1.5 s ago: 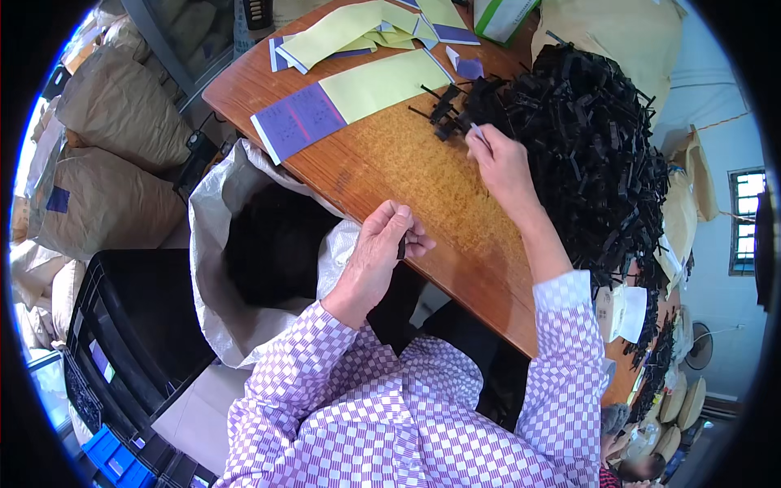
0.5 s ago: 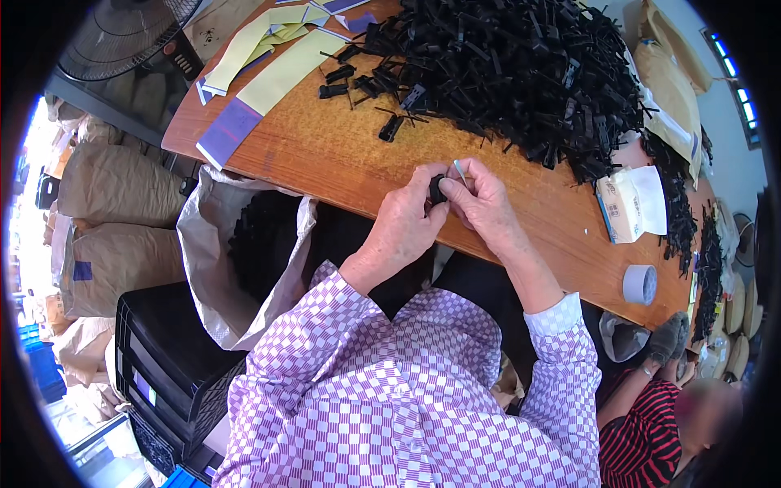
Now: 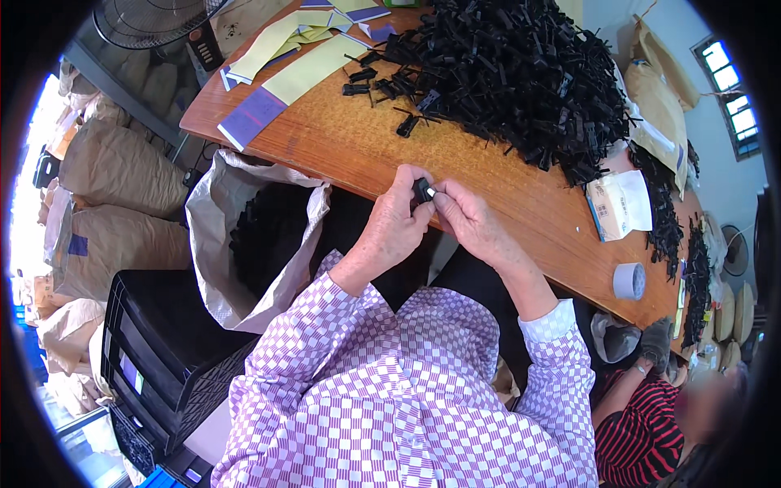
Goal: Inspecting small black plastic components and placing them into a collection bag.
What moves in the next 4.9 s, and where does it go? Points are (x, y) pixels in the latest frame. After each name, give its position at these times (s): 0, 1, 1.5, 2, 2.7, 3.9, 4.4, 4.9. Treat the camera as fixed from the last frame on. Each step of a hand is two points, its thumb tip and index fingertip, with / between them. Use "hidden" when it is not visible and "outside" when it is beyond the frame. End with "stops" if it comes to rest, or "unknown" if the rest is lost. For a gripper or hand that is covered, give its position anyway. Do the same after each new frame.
small metal trimming blade: (432, 193) (460, 182) (447, 179) (431, 194) hidden (472, 200) (447, 209) (420, 200)
black plastic component: (421, 190) (403, 182) (424, 198) (425, 191) hidden hidden hidden hidden
black plastic component: (406, 124) (406, 124) (406, 124) (406, 124) (406, 124) (458, 209) (434, 208) (414, 199)
left hand: (430, 204)/(424, 183) (400, 174)/(413, 154) (423, 207)/(438, 186) (424, 202)/(430, 176) (349, 191)/(354, 171) (458, 230)/(468, 187) (443, 224)/(443, 200) (416, 215)/(415, 190)
right hand: (437, 196)/(427, 201) (441, 188)/(433, 185) (431, 191)/(420, 190) (439, 192)/(419, 187) (376, 178)/(367, 167) (460, 205)/(454, 208) (456, 210)/(443, 220) (421, 205)/(418, 213)

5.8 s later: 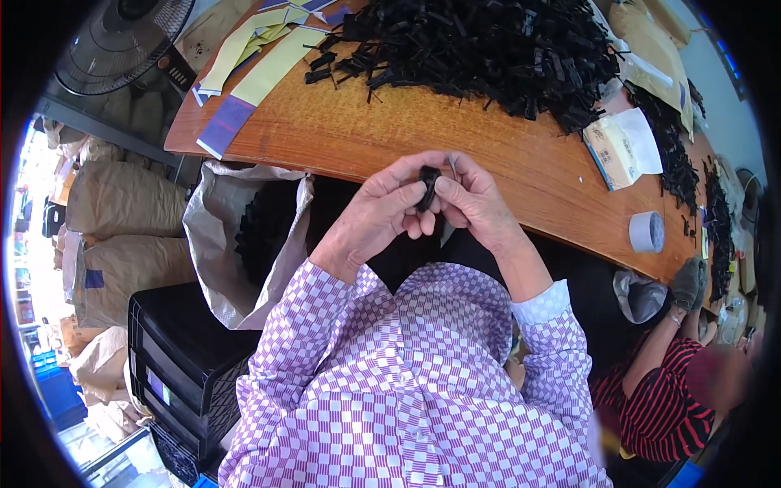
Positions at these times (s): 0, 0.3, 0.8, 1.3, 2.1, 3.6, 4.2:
small metal trimming blade: (453, 166) (462, 170) (409, 175) (360, 165) hidden (377, 165) (419, 154)
black plastic component: (426, 188) (431, 192) (404, 173) (355, 170) hidden hidden hidden
black plastic component: hidden hidden hidden hidden (412, 128) (368, 172) (375, 167)
left hand: (422, 184)/(442, 160) (438, 199)/(450, 168) (403, 182)/(407, 150) (354, 175)/(357, 146) (347, 146)/(367, 142) (371, 177)/(369, 153) (366, 166)/(372, 144)
right hand: (443, 169)/(435, 164) (442, 182)/(435, 181) (415, 174)/(399, 169) (358, 166)/(352, 155) (427, 133)/(416, 112) (378, 170)/(370, 169) (401, 167)/(396, 168)

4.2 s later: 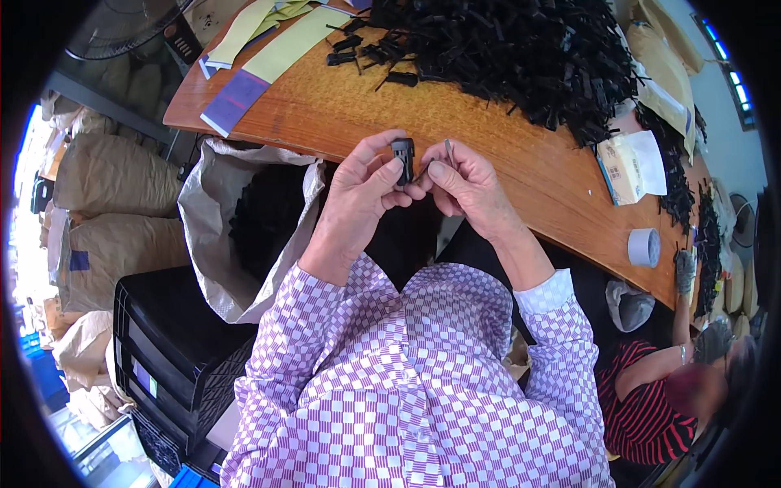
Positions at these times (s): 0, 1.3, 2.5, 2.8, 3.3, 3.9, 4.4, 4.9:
small metal trimming blade: (450, 152) (371, 154) (449, 154) (465, 155) (423, 149) (452, 140) (478, 142) (457, 141)
black plastic component: (403, 161) (358, 156) hidden hidden hidden hidden hidden hidden
black plastic component: (402, 78) (402, 78) (452, 157) (440, 143) (414, 147) (403, 124) (459, 157) (437, 151)
left hand: (395, 159)/(401, 136) (367, 166)/(358, 145) (442, 148)/(454, 143) (449, 160)/(447, 137) (421, 167)/(417, 142) (404, 124)/(404, 106) (456, 156)/(468, 139) (431, 166)/(443, 134)
right hand: (431, 163)/(424, 163) (375, 159)/(373, 165) (457, 172)/(446, 136) (463, 161)/(457, 144) (427, 152)/(425, 155) (439, 142)/(430, 141) (468, 157)/(446, 144) (445, 147)/(434, 152)

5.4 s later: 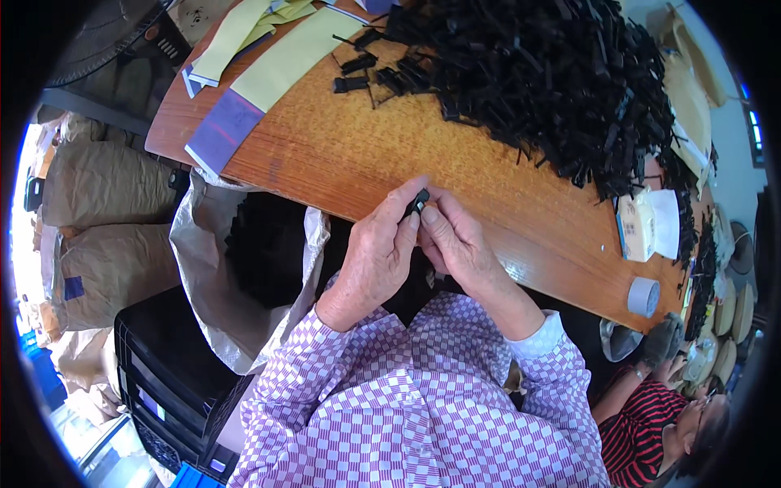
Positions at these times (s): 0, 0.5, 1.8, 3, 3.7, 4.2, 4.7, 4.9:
small metal trimming blade: (420, 206) (384, 184) (512, 186) (436, 184) (525, 202) (511, 201) (428, 195) (395, 185)
black plastic component: (416, 204) (378, 184) hidden hidden hidden hidden hidden hidden
black plastic component: hidden hidden (473, 193) (429, 188) (484, 207) (478, 219) (424, 191) (393, 185)
left hand: (415, 216)/(422, 181) (379, 194)/(383, 161) (475, 217)/(474, 171) (429, 203)/(430, 173) (486, 200)/(496, 172) (483, 229)/(499, 193) (420, 206)/(427, 169) (388, 198)/(394, 165)
right hand: (428, 210)/(410, 197) (387, 180)/(374, 177) (494, 189)/(489, 186) (435, 193)/(432, 195) (512, 207)/(491, 193) (492, 210)/(477, 203) (433, 199)/(416, 184) (399, 189)/(382, 179)

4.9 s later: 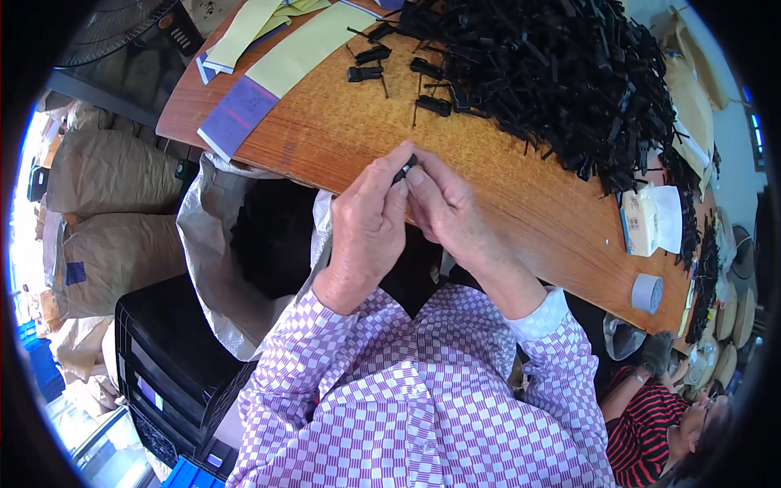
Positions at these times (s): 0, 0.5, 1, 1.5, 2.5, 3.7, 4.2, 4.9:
small metal trimming blade: (406, 170) hidden hidden hidden (445, 168) (414, 173) (366, 166) hidden
black plastic component: (433, 105) (434, 102) (450, 205) (450, 191) (404, 163) (398, 176) (360, 170) hidden
left hand: (400, 181)/(407, 148) (294, 206)/(288, 174) (434, 183)/(454, 174) (457, 207)/(453, 176) (420, 177)/(415, 154) (401, 191)/(405, 153) (366, 185)/(365, 148) (353, 180)/(338, 138)
right hand: (410, 173)/(393, 164) (442, 115)/(446, 92) (464, 208)/(457, 185) (476, 202)/(468, 193) (444, 179)/(438, 175) (426, 168)/(401, 172) (368, 169)/(354, 162) (403, 101)/(405, 93)

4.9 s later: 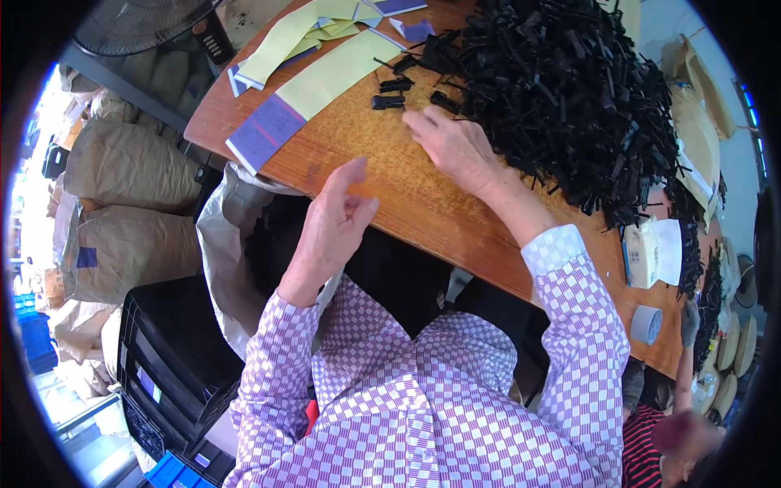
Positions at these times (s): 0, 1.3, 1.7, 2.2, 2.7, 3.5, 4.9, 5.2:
small metal trimming blade: hidden (470, 201) (476, 233) (459, 260) (464, 252) (482, 258) (558, 170) hidden
black plastic component: (388, 101) (455, 208) (464, 239) (460, 261) (464, 259) (456, 281) (436, 292) (445, 307)
left hand: (372, 205)/(361, 164) (453, 235)/(455, 182) (457, 252)/(466, 220) (451, 270)/(460, 243) (454, 266)/(460, 236) (451, 287)/(459, 248) (437, 250)/(447, 266) (451, 268)/(458, 277)
right hand: (423, 133)/(425, 125) (453, 212)/(451, 213) (481, 240)/(457, 236) (463, 269)/(453, 248) (466, 259)/(459, 240) (463, 273)/(458, 272) (552, 182)/(563, 168) (551, 179)/(557, 164)

